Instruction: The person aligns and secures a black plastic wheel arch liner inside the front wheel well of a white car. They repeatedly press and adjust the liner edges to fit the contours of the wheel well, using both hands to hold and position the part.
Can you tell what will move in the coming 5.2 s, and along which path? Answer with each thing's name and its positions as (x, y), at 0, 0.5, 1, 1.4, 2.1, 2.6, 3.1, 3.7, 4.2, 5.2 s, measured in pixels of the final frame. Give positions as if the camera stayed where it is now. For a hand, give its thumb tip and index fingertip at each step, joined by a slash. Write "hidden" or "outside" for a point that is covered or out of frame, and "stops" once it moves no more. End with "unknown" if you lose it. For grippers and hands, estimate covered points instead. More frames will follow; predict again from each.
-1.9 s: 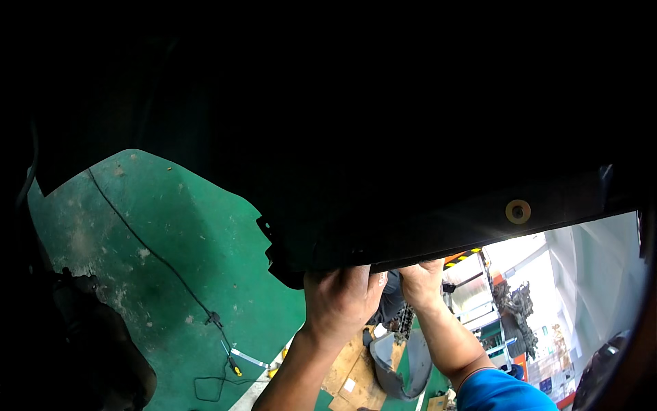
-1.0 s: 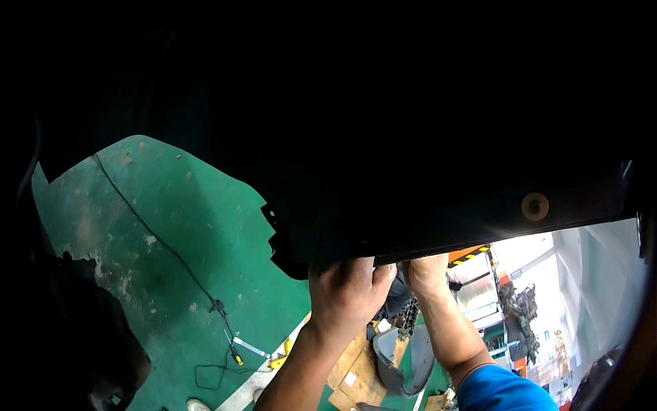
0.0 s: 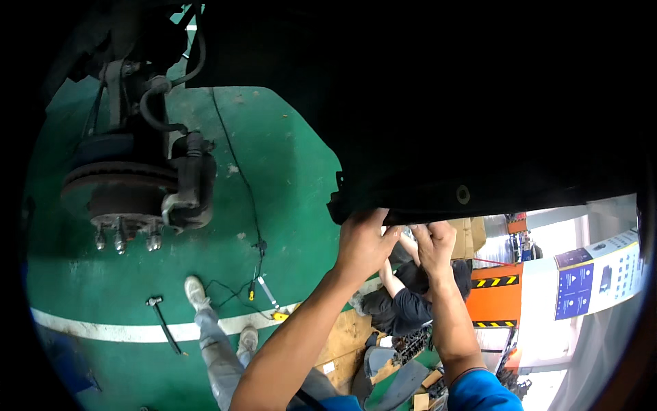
black plastic wheel arch liner: (411, 128) (398, 114) (409, 105) (395, 105) (388, 115) (375, 169) (371, 180) (405, 108) (407, 111) (402, 104)
left hand: (402, 224)/(395, 202) (401, 224)/(394, 193) (395, 222)/(389, 192) (394, 222)/(389, 192) (393, 221)/(387, 195) (387, 222)/(382, 201) (389, 225)/(378, 201) (392, 243)/(383, 199) (395, 237)/(386, 201) (385, 236)/(389, 201)
right hand: (409, 222)/(413, 221) (411, 220)/(416, 224) (403, 220)/(411, 220) (401, 219)/(411, 222) (400, 222)/(408, 223) (396, 223)/(406, 224) (395, 222)/(404, 221) (400, 218)/(402, 226) stops

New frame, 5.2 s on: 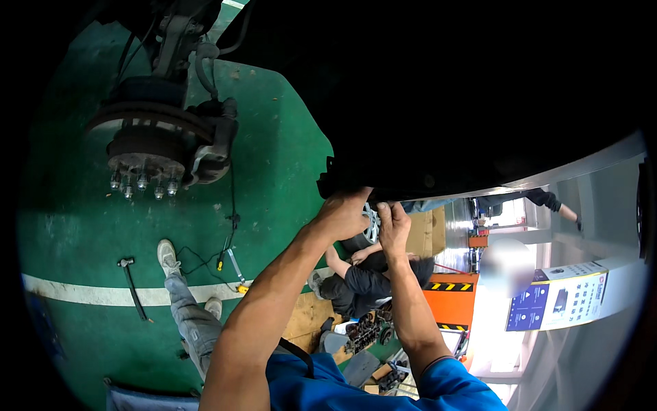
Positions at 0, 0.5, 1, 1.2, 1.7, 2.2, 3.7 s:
black plastic wheel arch liner: (395, 113) (393, 114) (390, 117) (392, 126) (359, 143) (379, 145) (385, 133)
left hand: (364, 214)/(371, 187) (361, 215)/(370, 184) (355, 214)/(369, 184) (365, 222)/(362, 182) (376, 179)/(361, 174) (362, 226)/(361, 177) (382, 215)/(374, 186)

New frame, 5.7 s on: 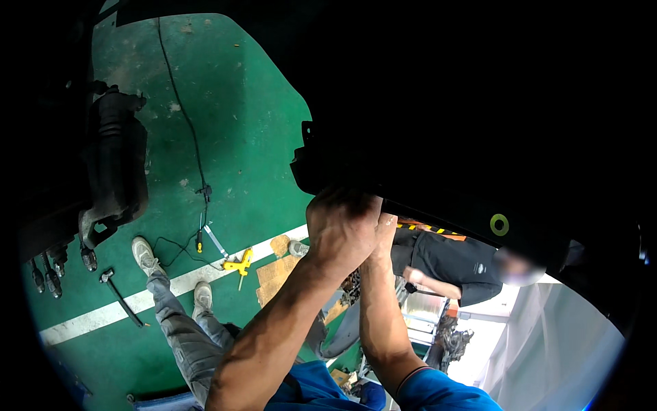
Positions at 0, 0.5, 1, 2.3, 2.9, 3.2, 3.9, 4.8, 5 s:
black plastic wheel arch liner: (395, 108) (398, 109) (403, 104) (122, 46) hidden hidden hidden hidden hidden
left hand: (388, 208)/(381, 186) (386, 209)/(378, 190) (389, 205)/(374, 182) (375, 199)/(361, 186) (368, 196)/(354, 182) (366, 196)/(348, 189) (364, 192)/(348, 184) (367, 193)/(355, 186) (372, 195)/(360, 185)
right hand: (371, 195)/(371, 185) (376, 197)/(376, 189) (336, 237)/(330, 241) (382, 236)/(391, 220) (373, 232)/(374, 210) (375, 230)/(365, 204) (374, 237)/(367, 208) (372, 239)/(363, 204) (368, 240)/(359, 210)

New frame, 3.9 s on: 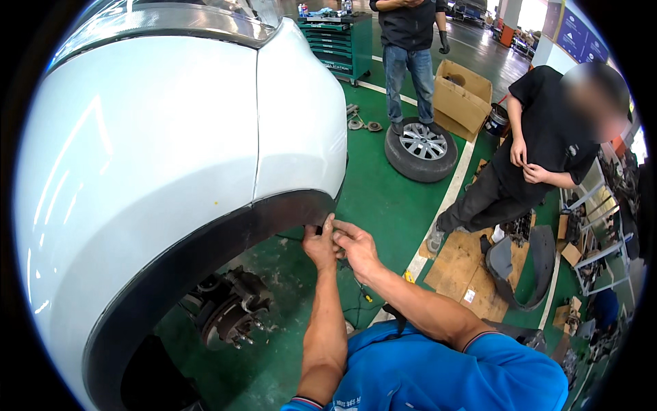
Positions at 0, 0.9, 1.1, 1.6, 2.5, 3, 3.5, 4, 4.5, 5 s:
black plastic wheel arch liner: (195, 259) (194, 256) (195, 255) (194, 256) (335, 177) (347, 174) (354, 157) hidden hidden hidden
left hand: (331, 216)/(325, 219) (330, 216)/(325, 219) (331, 216)/(325, 217) (327, 216)/(319, 214) (316, 213)/(307, 221) (324, 212)/(309, 216) (330, 212)/(313, 216) (336, 212)/(320, 215) (338, 210)/(323, 213) (333, 213)/(318, 216)
right hand: (336, 236)/(330, 225) (330, 239)/(322, 228) (329, 242)/(320, 233) (365, 257)/(362, 257) (428, 298)/(427, 301) (434, 315)/(431, 315) stops

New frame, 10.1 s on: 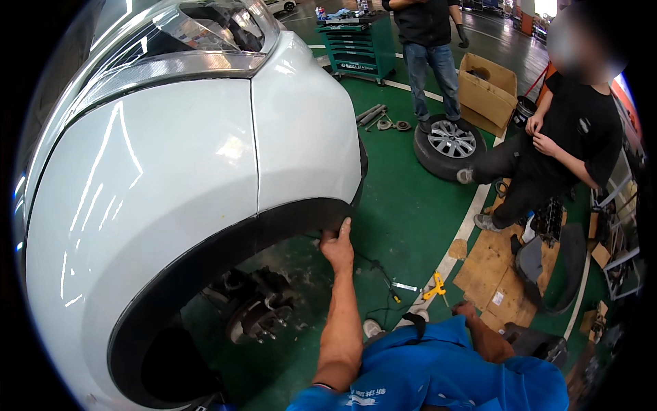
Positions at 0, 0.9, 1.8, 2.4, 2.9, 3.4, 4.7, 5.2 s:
black plastic wheel arch liner: (210, 262) (216, 253) (225, 242) (218, 249) (209, 256) (323, 213) (293, 186) (291, 182)
right hand: (452, 312)/(453, 310) (450, 312)/(451, 311) (451, 310)/(452, 311) (452, 297)/(453, 300) (360, 221)/(359, 216) (352, 218)/(357, 211) stops

